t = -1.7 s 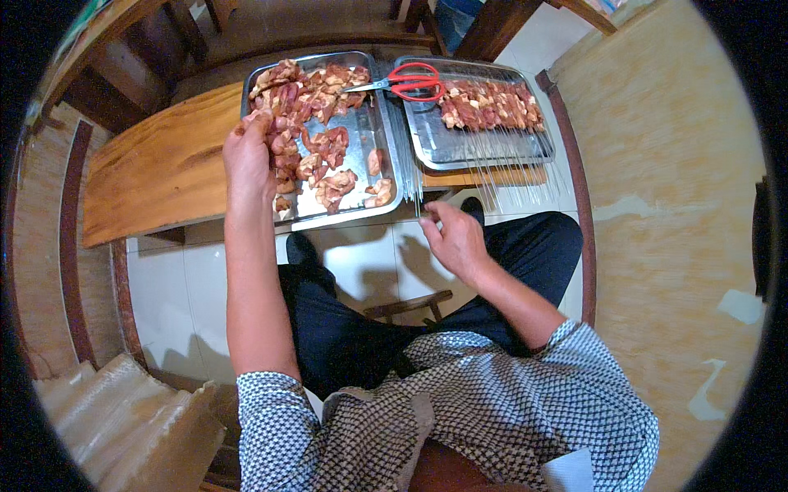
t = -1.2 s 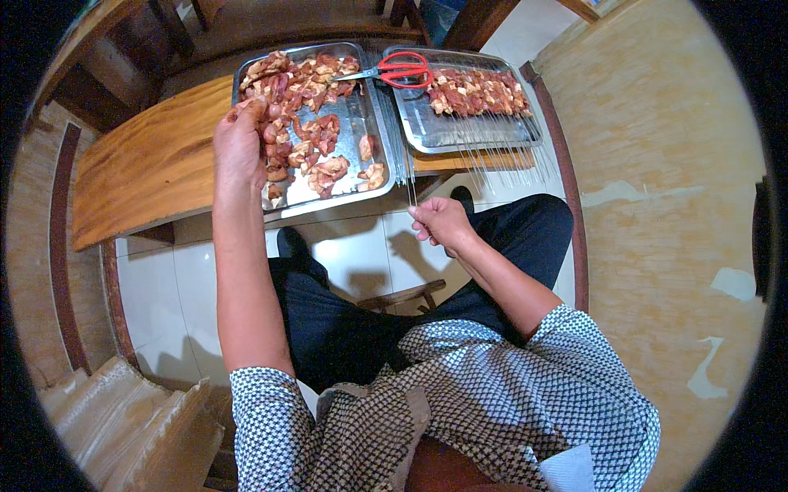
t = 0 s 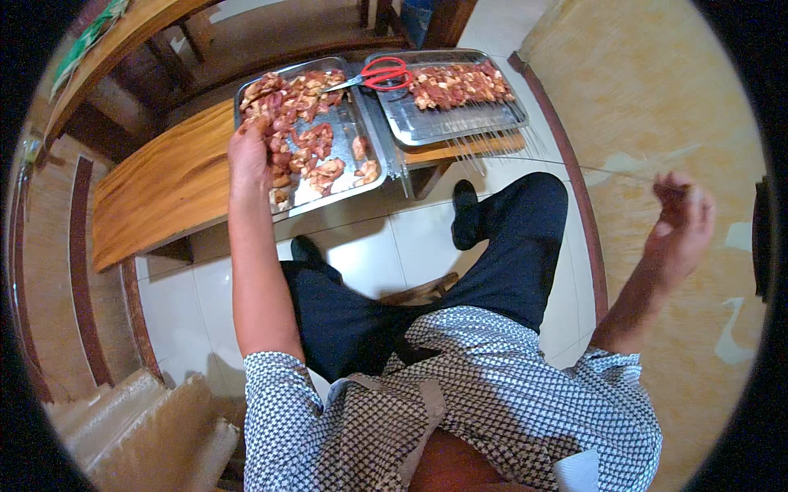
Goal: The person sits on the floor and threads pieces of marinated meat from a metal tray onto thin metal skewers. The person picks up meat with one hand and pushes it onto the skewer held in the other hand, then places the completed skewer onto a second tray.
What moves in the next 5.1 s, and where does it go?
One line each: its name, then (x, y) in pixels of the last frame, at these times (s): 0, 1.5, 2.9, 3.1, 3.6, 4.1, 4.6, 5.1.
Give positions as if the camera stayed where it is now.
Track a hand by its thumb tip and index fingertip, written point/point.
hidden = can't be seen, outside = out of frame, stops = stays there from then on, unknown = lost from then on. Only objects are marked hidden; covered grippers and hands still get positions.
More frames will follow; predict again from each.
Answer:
thin metal skewer: (591, 170) hidden (374, 145) (374, 147) (380, 143) stops
lean red meat strip: hidden hidden (330, 102) (335, 100) (342, 106) (347, 106) (355, 109) (342, 108)
left hand: (269, 112)/(276, 116) (286, 148)/(288, 138) (330, 102)/(346, 101) (337, 99)/(352, 94) (339, 101)/(354, 100) (341, 102)/(358, 102) (351, 104)/(366, 107) (342, 104)/(355, 105)
right hand: (688, 186)/(680, 184) (431, 141)/(438, 142) (402, 170)/(406, 175) (399, 170)/(403, 175) (405, 165)/(407, 170) (406, 162)/(404, 167) (402, 155)/(405, 159) (406, 167)/(408, 172)

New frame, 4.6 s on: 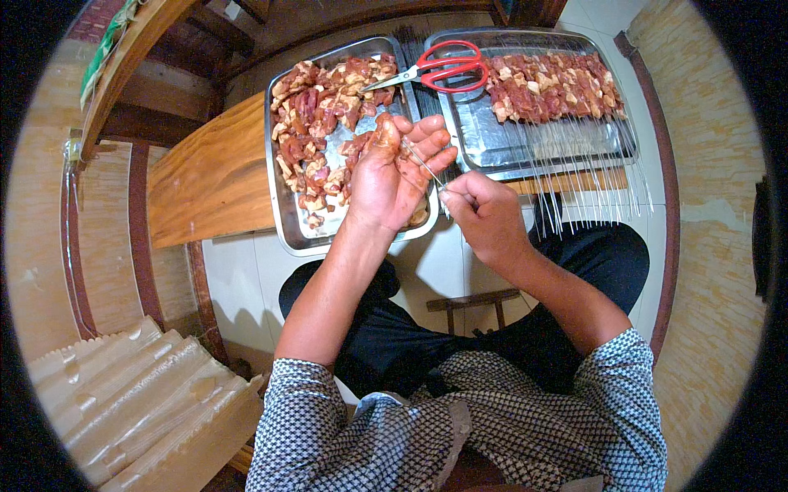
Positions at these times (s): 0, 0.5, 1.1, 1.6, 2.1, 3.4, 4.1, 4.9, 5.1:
thin metal skewer: (432, 176) (428, 177) (434, 176) (436, 177) (438, 183) (436, 173) (426, 168) (431, 156) (436, 155)
lean red meat strip: (387, 129) (371, 125) (385, 128) (387, 130) (402, 136) (418, 147) (417, 157) (440, 165) (446, 164)
left hand: (382, 122)/(403, 126) (371, 120)/(390, 120) (382, 122)/(403, 128) (385, 126)/(407, 134) (382, 121)/(401, 117) (398, 127)/(413, 128) (387, 135)/(408, 143) (325, 190)/(324, 179) (321, 191)/(319, 184)
right hand: (450, 197)/(455, 200) (454, 212)/(458, 215) (455, 203)/(459, 206) (458, 201)/(465, 203) (456, 206)/(456, 208) (454, 193)/(459, 194) (452, 192)/(461, 196) (470, 212)/(478, 209) (474, 214)/(480, 208)

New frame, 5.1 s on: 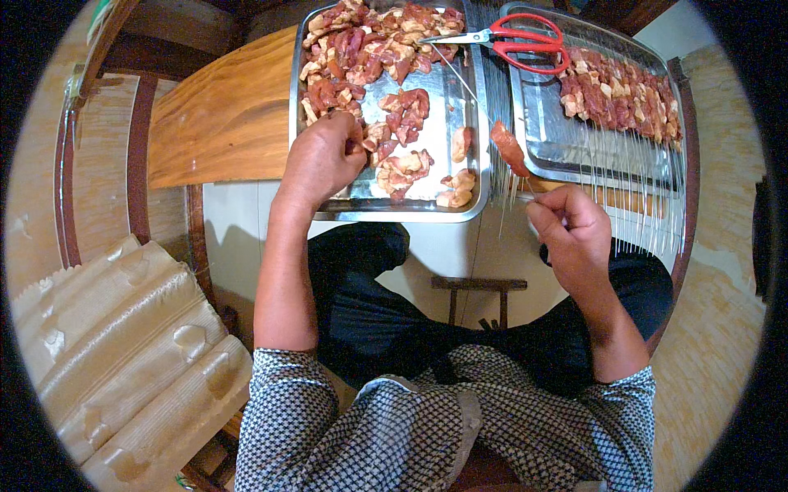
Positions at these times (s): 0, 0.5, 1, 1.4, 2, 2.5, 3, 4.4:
thin metal skewer: (499, 135) (493, 136) (499, 135) (513, 131) (526, 131) (525, 133) (514, 137) (514, 136)
lean red meat strip: (508, 149) (502, 153) (507, 150) (521, 145) (530, 140) (531, 144) (520, 148) (521, 148)
pale fatty meat piece: hidden (338, 107) (345, 114) (376, 124) (453, 172) (464, 179) stops
red meat strip with fat end: hidden hidden hidden hidden hidden hidden (379, 125) (376, 144)
left hand: (352, 147)/(350, 139) (325, 104)/(343, 98) (338, 103)/(348, 100) (358, 116)/(368, 110) (432, 181)/(449, 169) (360, 142)/(364, 127) (388, 133)/(392, 137) (374, 155)/(364, 144)
right hand: (528, 212)/(535, 207) (525, 214)/(534, 216) (532, 213)/(539, 214) (542, 210)/(548, 210) (551, 208)/(555, 209) (551, 210)/(556, 211) (543, 209)/(547, 210) (541, 210)/(547, 208)

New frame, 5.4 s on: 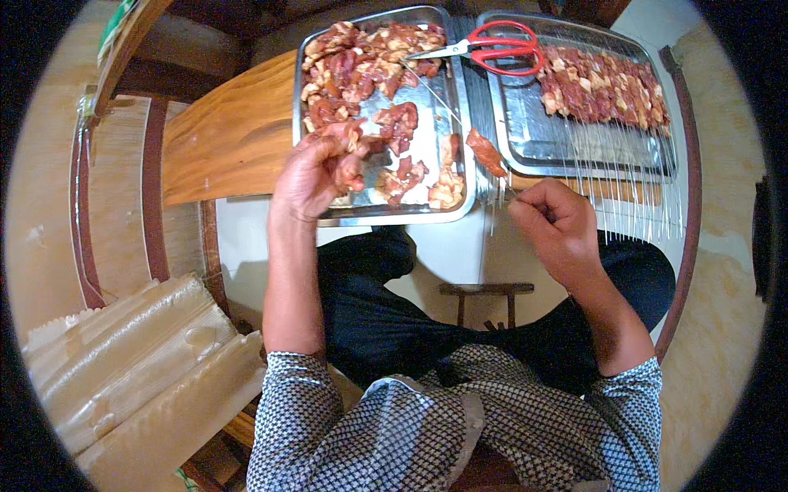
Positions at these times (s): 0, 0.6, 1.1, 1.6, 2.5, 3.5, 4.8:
thin metal skewer: (478, 143) (453, 149) (443, 165) (447, 163) (450, 168) (449, 158) (448, 155)
lean red meat strip: (485, 153) (471, 167) (461, 182) (463, 180) (468, 185) (466, 177) (463, 175)
red meat strip with fat end: (351, 138) (359, 104) (350, 88) (369, 89) (366, 89) (385, 86) (386, 92)
left hand: (345, 137)/(363, 133) (347, 99)/(377, 97) (341, 82)/(368, 77) (353, 81)/(380, 83) (351, 79)/(383, 85) (371, 79)/(403, 89) (371, 85)/(395, 78)
right hand: (514, 210)/(519, 210) (506, 223)/(514, 220) (498, 238)/(509, 232) (497, 232)/(504, 227) (503, 232)/(508, 228) (495, 223)/(499, 222) (490, 218)/(494, 214)

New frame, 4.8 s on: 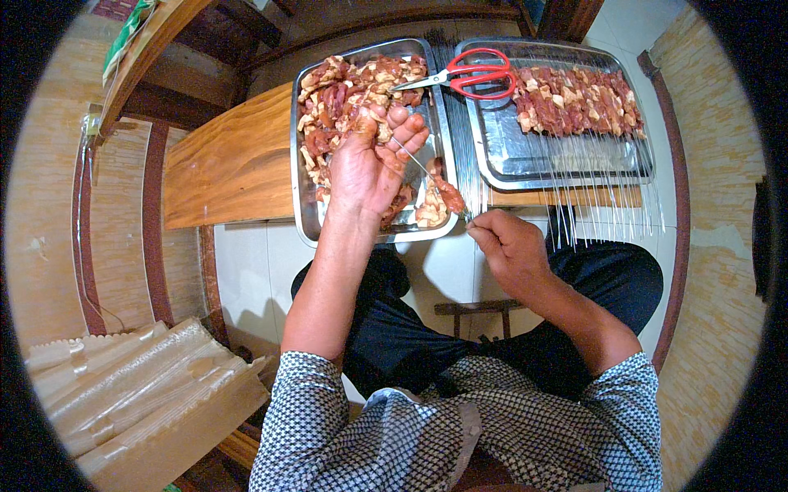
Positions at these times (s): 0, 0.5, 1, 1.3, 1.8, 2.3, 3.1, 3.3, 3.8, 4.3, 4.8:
thin metal skewer: (433, 177) (428, 172) (425, 166) (425, 161) (425, 141) (430, 144) (431, 156) (431, 160) (420, 180) (426, 161) (442, 157)
lean red meat strip: (448, 194) (439, 184) (435, 178) (435, 174) (440, 158) (444, 159) (445, 169) (446, 175) (436, 189) (444, 177) (454, 174)
red meat strip with fat end: (376, 122) (379, 120) (394, 125) (400, 131) (412, 124) (413, 125) (406, 133) (409, 140) (406, 142) (403, 144) (425, 138)
left hand: (363, 116)/(383, 109) (370, 112)/(387, 108) (393, 117)/(417, 114) (405, 124)/(431, 127) (394, 125)/(423, 129) (415, 146)/(416, 150) (416, 158)/(417, 150) (425, 160)/(427, 153) (393, 143)/(397, 127) (377, 135)/(396, 141) (333, 126)/(344, 127)
right hand: (475, 232)/(478, 228) (461, 225)/(465, 221) (461, 211)/(465, 213) (463, 209)/(466, 206) (473, 201)/(470, 201) (482, 203)/(485, 199) (485, 204)/(493, 205) (480, 208)/(491, 208) (479, 217)/(491, 215) (474, 217)/(488, 216) (480, 219)/(490, 222)

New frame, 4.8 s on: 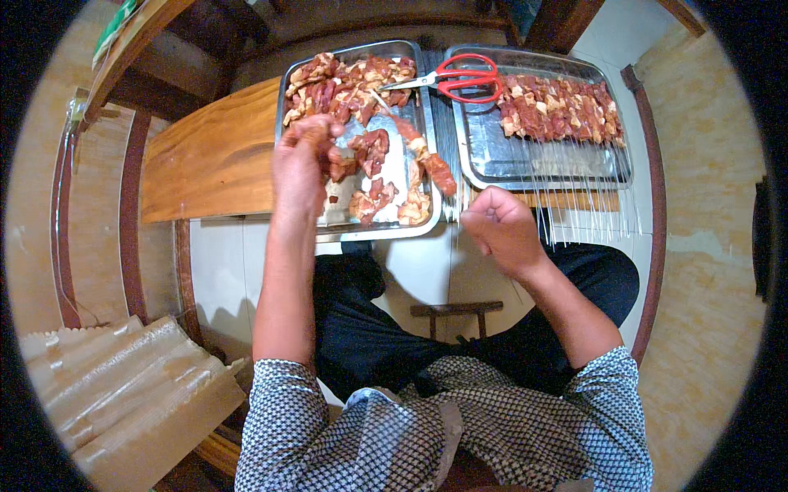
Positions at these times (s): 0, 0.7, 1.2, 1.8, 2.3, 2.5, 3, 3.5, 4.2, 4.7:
thin metal skewer: (427, 156) (464, 149) (454, 156) (441, 163) (409, 188) (404, 190) (406, 185) (410, 182) (412, 187) (416, 184)
lean red meat strip: (438, 173) (476, 173) (465, 176) (454, 182) (433, 209) (426, 211) (426, 204) (429, 200) stops
red meat strip with fat end: (411, 137) (447, 127) (437, 132) (423, 139) (390, 166) (386, 173) (388, 170) (395, 168) stops
small marinated meat chunk: hidden hidden hidden (317, 133) (325, 127) (327, 122) (338, 122) (339, 120) (340, 123) (348, 121)
left hand: (322, 121)/(332, 122) (319, 185)/(319, 177) (380, 195)/(367, 180) (325, 129)/(333, 129) (319, 124)/(333, 117) (318, 116)/(333, 112) (332, 116)/(349, 109) (335, 117)/(350, 114) (340, 116)/(358, 117) (338, 117)/(362, 117)
right hand: (463, 217)/(472, 221) (492, 217)/(506, 218) (483, 223)/(496, 221) (475, 230)/(486, 229) (457, 254)/(469, 249) (451, 254)/(461, 248) (456, 243)/(465, 240) (459, 242)/(469, 239) (463, 241)/(472, 242) (459, 239)/(464, 233)

